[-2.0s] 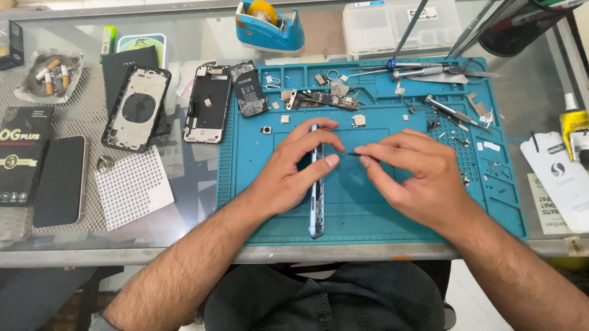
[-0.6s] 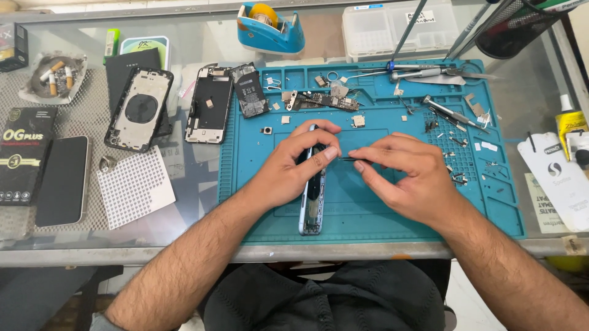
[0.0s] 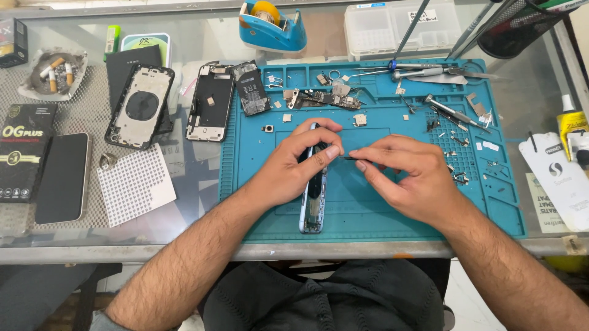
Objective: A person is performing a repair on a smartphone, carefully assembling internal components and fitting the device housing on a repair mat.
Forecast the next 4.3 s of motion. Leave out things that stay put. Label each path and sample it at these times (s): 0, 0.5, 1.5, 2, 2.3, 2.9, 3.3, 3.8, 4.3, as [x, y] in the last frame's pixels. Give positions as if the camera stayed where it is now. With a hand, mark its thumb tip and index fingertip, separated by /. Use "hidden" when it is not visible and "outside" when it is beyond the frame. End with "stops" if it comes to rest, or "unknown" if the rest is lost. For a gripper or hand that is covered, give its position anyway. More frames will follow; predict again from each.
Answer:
black tweezers: [366, 161] [364, 160] [353, 194] [352, 204] [352, 204] [350, 202] [351, 202] stops
left hand: [336, 148]/[344, 149] [338, 148]/[346, 147] [324, 147]/[328, 110] [328, 147]/[332, 112] [329, 147]/[332, 112] [329, 147]/[334, 113] stops
right hand: [361, 159]/[349, 156] [360, 158]/[350, 158] [344, 189]/[337, 190] [345, 203]/[337, 203] [345, 206]/[336, 204] [343, 205]/[334, 204] [343, 205]/[333, 204] [344, 205]/[335, 205] [344, 207]/[332, 201]

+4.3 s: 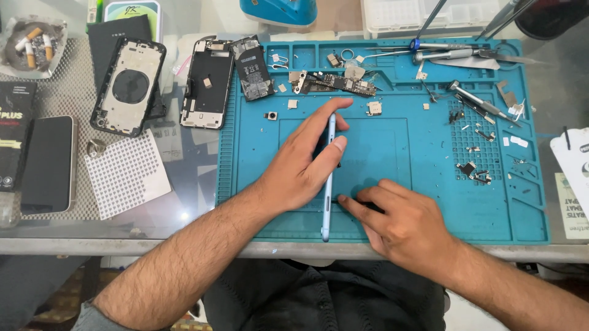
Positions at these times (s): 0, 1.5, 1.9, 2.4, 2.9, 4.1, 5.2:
black tweezers: [366, 204] [367, 206] [367, 205] [375, 204] [485, 157] [471, 151] [459, 152]
left hand: [340, 140]/[350, 104] [342, 142]/[351, 105] [341, 142]/[351, 106] [343, 142]/[351, 108] [342, 141]/[351, 115] stops
right hand: [354, 206]/[341, 199] [358, 205]/[340, 197] [356, 201]/[341, 196] [355, 200]/[350, 195] [481, 159]/[478, 147] [471, 151]/[468, 139] [464, 159]/[462, 147]

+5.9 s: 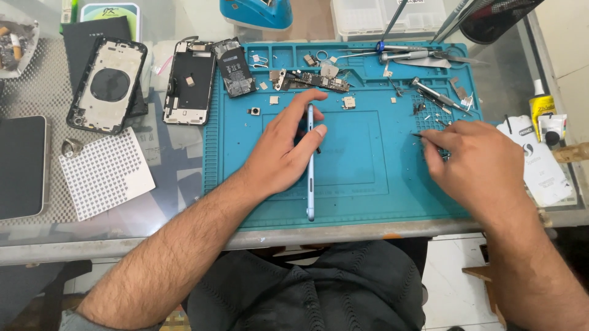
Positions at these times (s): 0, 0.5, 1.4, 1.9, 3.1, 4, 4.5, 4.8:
black tweezers: [426, 138] [380, 144] [371, 143] [369, 144] [368, 143] [360, 157] [348, 192] [347, 196]
left hand: [320, 129]/[328, 98] [328, 129]/[339, 122] [327, 129]/[337, 133] [329, 128]/[339, 133] [329, 127]/[339, 132] [328, 128]/[323, 98] stops
right hand: [430, 141]/[426, 134] [371, 146]/[365, 139] [350, 141]/[342, 138] [349, 142]/[341, 137] [350, 144]/[342, 138] [358, 157]/[349, 153] [330, 195]/[323, 189] [334, 197]/[324, 195]

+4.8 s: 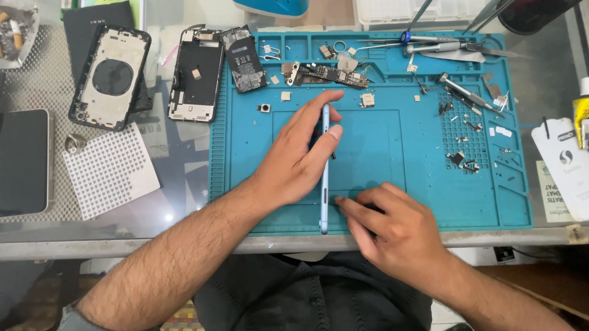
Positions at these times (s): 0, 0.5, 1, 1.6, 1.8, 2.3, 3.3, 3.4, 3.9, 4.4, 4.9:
black tweezers: [363, 206] [360, 204] [360, 203] [362, 207] [362, 208] [362, 211] [361, 211] [361, 211] [361, 208] [362, 209] [385, 202]
right hand: [348, 205]/[337, 203] [344, 207]/[336, 202] [344, 207]/[336, 203] [350, 212]/[335, 201] [356, 209]/[335, 201] [353, 207]/[334, 200] [342, 205]/[336, 201] [343, 206]/[334, 199] [344, 204]/[335, 199] [345, 207]/[335, 198] [366, 190]/[362, 180]

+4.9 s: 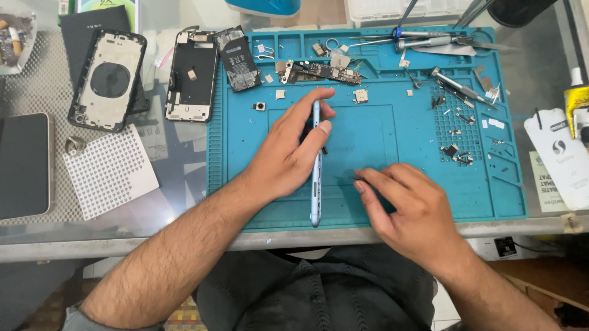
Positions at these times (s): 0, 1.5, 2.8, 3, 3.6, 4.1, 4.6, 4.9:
light blue phone housing: [317, 165] [316, 89] [338, 133] [336, 132] [302, 108] [325, 132] [331, 136] [329, 136]
black tweezers: [379, 194] [378, 121] [385, 104] [386, 103] [503, 54] [469, 45] [475, 49] hidden
left hand: [325, 124]/[336, 96] [329, 120]/[313, 87] [332, 137]/[340, 120] [335, 133]/[343, 117] [294, 105]/[304, 78] [317, 127]/[328, 115] [322, 133]/[334, 118] [321, 129]/[331, 122]
right hand: [360, 182]/[356, 173] [325, 146]/[374, 100] [354, 115]/[369, 127] [352, 115]/[371, 125] [507, 29]/[482, 16] [468, 45]/[458, 35] [463, 47]/[462, 34] [439, 68]/[437, 56]

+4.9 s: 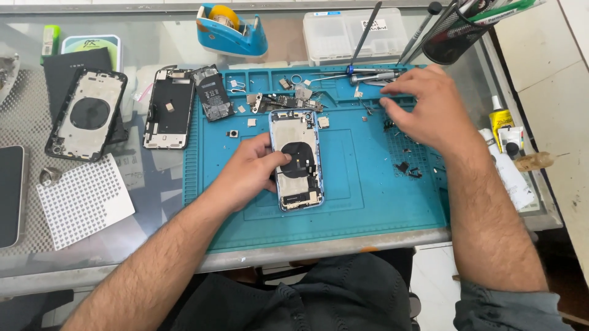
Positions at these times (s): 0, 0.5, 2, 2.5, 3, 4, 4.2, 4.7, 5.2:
small metal bracket part: [368, 109] [370, 110] [354, 104] [321, 129] [315, 134] [309, 136] [304, 141] [297, 142] [316, 141]
left hand: [288, 154]/[298, 147] [290, 155]/[301, 149] [271, 136]/[303, 144] [277, 140]/[299, 136] [283, 143]/[296, 129] [290, 161]/[297, 134] [291, 154]/[298, 130] [274, 154]/[293, 130] [269, 134]/[290, 119]
right hand: [385, 100]/[383, 91] [378, 114]/[377, 104] [363, 115]/[362, 112] [332, 134]/[330, 128] [317, 142]/[318, 133] [324, 139]/[319, 140] [319, 143]/[315, 142] [311, 142]/[304, 145] [321, 147]/[317, 143]

